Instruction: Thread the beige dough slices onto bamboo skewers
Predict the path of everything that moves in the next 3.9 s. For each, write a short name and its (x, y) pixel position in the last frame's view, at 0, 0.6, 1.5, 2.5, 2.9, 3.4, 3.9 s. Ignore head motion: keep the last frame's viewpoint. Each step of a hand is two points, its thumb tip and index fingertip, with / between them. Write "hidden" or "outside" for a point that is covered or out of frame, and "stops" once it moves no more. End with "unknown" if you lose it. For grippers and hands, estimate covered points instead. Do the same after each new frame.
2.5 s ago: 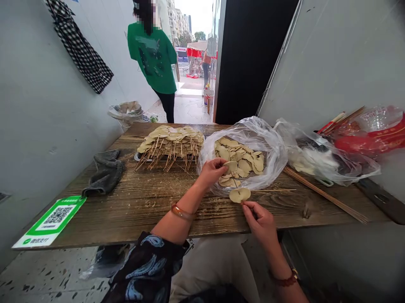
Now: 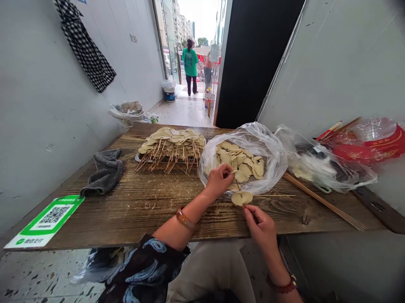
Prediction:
beige dough slice: (233, 173) (237, 181) (242, 183) (246, 189) (248, 188) (248, 189) (242, 191)
beige dough slice: hidden hidden hidden hidden hidden (225, 150) (228, 168)
left hand: (233, 175)/(233, 175) (244, 180)/(246, 181) (246, 180)/(241, 186) (226, 159)/(230, 155) (225, 157)/(228, 153) (224, 157)/(225, 155) (232, 169)/(228, 167)

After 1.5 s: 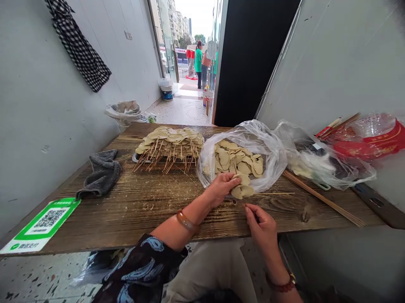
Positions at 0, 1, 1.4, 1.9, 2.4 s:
beige dough slice: hidden hidden hidden (223, 149) (227, 167)
left hand: (244, 180)/(240, 185) (225, 158)/(228, 153) (224, 156)/(226, 152) (222, 156)/(224, 154) (231, 169)/(226, 166)

